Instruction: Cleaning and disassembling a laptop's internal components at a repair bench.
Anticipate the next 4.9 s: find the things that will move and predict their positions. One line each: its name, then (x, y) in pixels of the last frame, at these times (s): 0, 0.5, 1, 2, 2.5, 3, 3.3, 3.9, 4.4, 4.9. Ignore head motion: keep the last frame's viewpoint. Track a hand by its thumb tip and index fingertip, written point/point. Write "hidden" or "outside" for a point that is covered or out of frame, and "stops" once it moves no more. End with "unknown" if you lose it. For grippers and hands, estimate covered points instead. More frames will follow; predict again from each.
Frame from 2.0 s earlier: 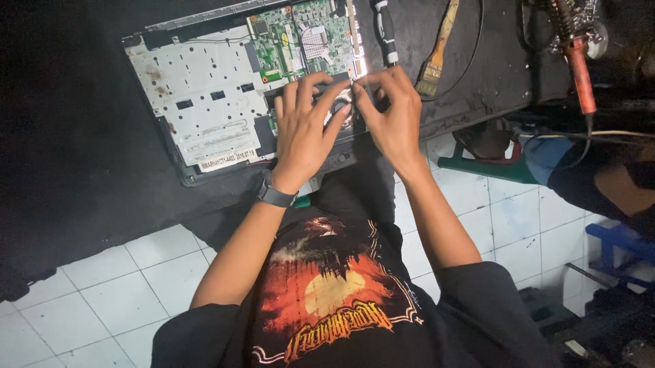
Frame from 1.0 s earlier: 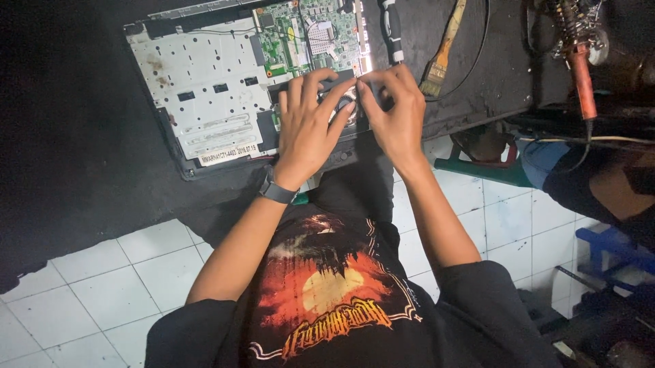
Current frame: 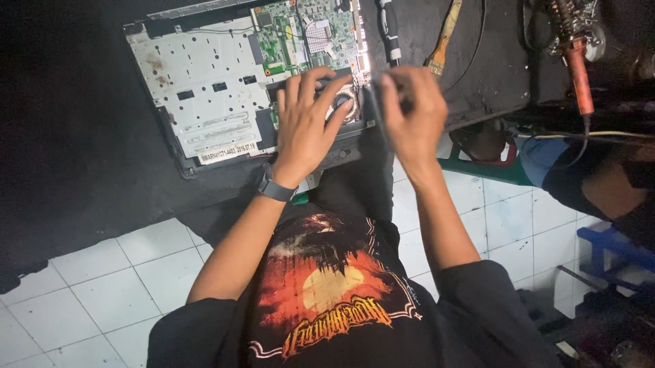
black and white screwdriver: (389, 26) (389, 26) (389, 26) (426, 87) (406, 199) (424, 203) (420, 205) (414, 203) (416, 176) (423, 115)
left hand: (349, 101)/(348, 78) (292, 70)/(296, 50) (170, 11)/(173, 3) (184, 21)/(175, 14) (321, 155)/(324, 147) (332, 159)/(332, 152) (333, 161)/(331, 157) (334, 157)/(331, 146) (342, 143)/(336, 134) (337, 113)/(342, 94)
right hand: (386, 79)/(386, 77) (430, 102)/(424, 104) (400, 58)/(407, 36) (414, 105)/(464, 57) (372, 194)/(450, 203) (376, 197)/(396, 191) (382, 197)/(414, 201) (379, 183)/(439, 191) (380, 163)/(465, 169) (403, 120)/(464, 105)

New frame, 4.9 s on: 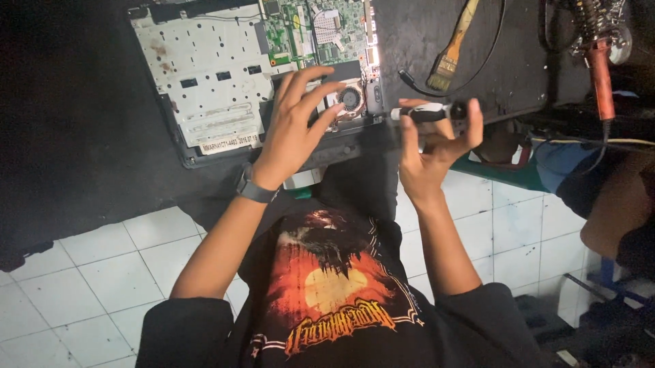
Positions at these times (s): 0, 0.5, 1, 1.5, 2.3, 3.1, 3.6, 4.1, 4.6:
black and white screwdriver: (428, 112) (400, 113) (385, 114) (383, 114) (377, 118) (384, 115) (378, 114) (394, 116) (387, 119)
left hand: (340, 107)/(346, 88) (341, 105)/(341, 78) (342, 104)/(340, 78) (342, 105)/(340, 79) (343, 105)/(340, 78) (341, 104)/(340, 79) (342, 104)/(340, 78) (319, 83)/(315, 52) outside
right hand: (408, 117)/(472, 104) (382, 118)/(415, 110) (379, 119)/(397, 112) (374, 120)/(399, 113) (373, 123)/(395, 121) (382, 120)/(402, 116) (373, 119)/(394, 113) (378, 123)/(412, 108) (384, 128)/(406, 115)

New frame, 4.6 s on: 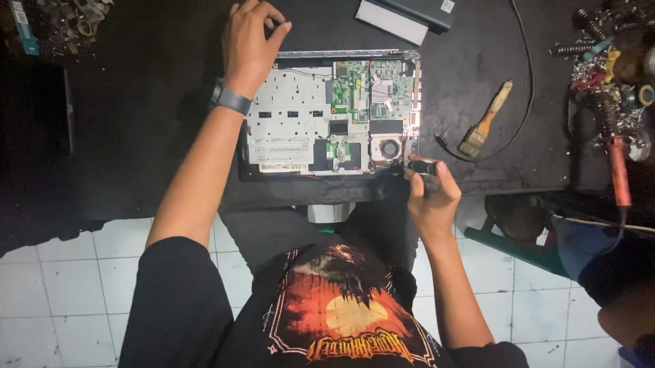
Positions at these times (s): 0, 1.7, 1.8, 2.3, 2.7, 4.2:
black and white screwdriver: (422, 167) (424, 165) (437, 167) (452, 199) (451, 201) (427, 220)
right hand: (418, 175)/(440, 165) (415, 172)/(441, 164) (420, 169)/(461, 166) (423, 189)/(510, 207) (424, 193)/(511, 211) (385, 193)/(412, 178)

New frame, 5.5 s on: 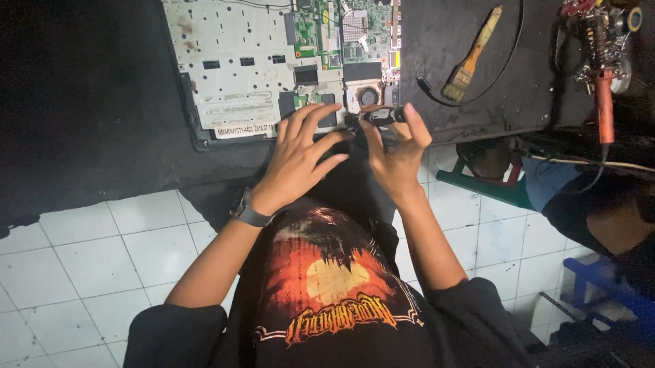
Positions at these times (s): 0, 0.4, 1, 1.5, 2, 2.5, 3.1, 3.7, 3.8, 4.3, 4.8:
black and white screwdriver: (385, 117) (376, 118) (368, 124) (357, 122) (371, 121) (364, 119) (367, 124) (463, 115) (463, 105) (455, 53) (425, 23)
left hand: (345, 155)/(345, 140) (345, 155)/(346, 139) (346, 154)/(345, 140) (347, 156)/(343, 140) (346, 155)/(346, 140) (341, 105)/(346, 84) (353, 102)/(348, 71) (353, 100)/(352, 78) (352, 100)/(351, 74) (277, 87)/(278, 63) (275, 89)/(276, 57)
right hand: (368, 122)/(410, 105) (354, 123)/(394, 107) (355, 126)/(379, 117) (353, 126)/(369, 119) (365, 124)/(385, 107) (361, 127)/(378, 123) (364, 127)/(383, 125) (437, 118)/(502, 105) (443, 108)/(513, 92) (465, 59)/(511, 24) (460, 27)/outside

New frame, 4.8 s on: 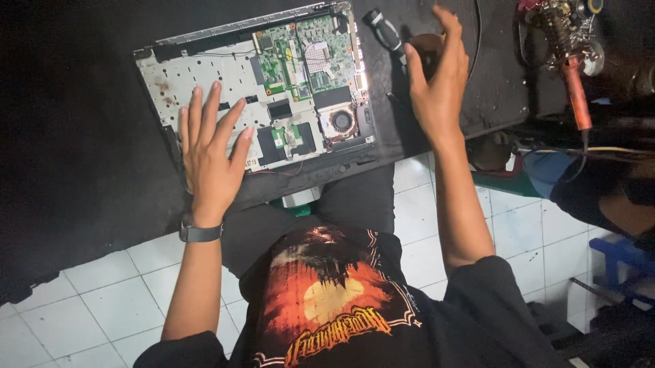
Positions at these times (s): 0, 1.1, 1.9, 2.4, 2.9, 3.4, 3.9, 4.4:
wooden-handled paintbrush: (438, 65) (438, 65) (438, 65) (438, 65) hidden hidden hidden (451, 37)
black USB cable: (478, 41) (476, 20) outside (497, 15) stops
right hand: (413, 46)/(434, 14) (407, 106)/(414, 102) (479, 47)/(492, 49) (442, 71)/(445, 69) (409, 37)/outside (400, 39)/outside (395, 40)/(406, 4) (406, 43)/(413, 46)

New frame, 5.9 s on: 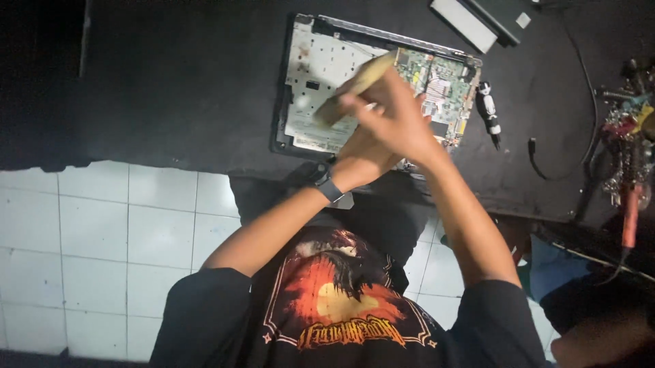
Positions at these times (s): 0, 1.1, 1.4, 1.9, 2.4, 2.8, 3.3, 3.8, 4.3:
wooden-handled paintbrush: (353, 90) (354, 37) (414, 24) (465, 21) (523, 60) (514, 142) (511, 186) (422, 101) (351, 114)
left hand: (416, 140)/(421, 111) (417, 145)/(421, 125) (421, 146)/(432, 121) (422, 145)/(433, 119) (422, 130)/(439, 108) (384, 100)/(397, 78) (339, 104)/(339, 62) (338, 102)/(336, 62) (320, 92)/(331, 60)
right hand: (347, 102)/(354, 86) (347, 49)/(352, 25) (400, 33)/(403, 32) (452, 33)/(457, 31) (513, 70)/(508, 74) (498, 134)/(498, 135) (489, 174)/(492, 171) (409, 112)/(413, 109) (346, 125)/(348, 121)

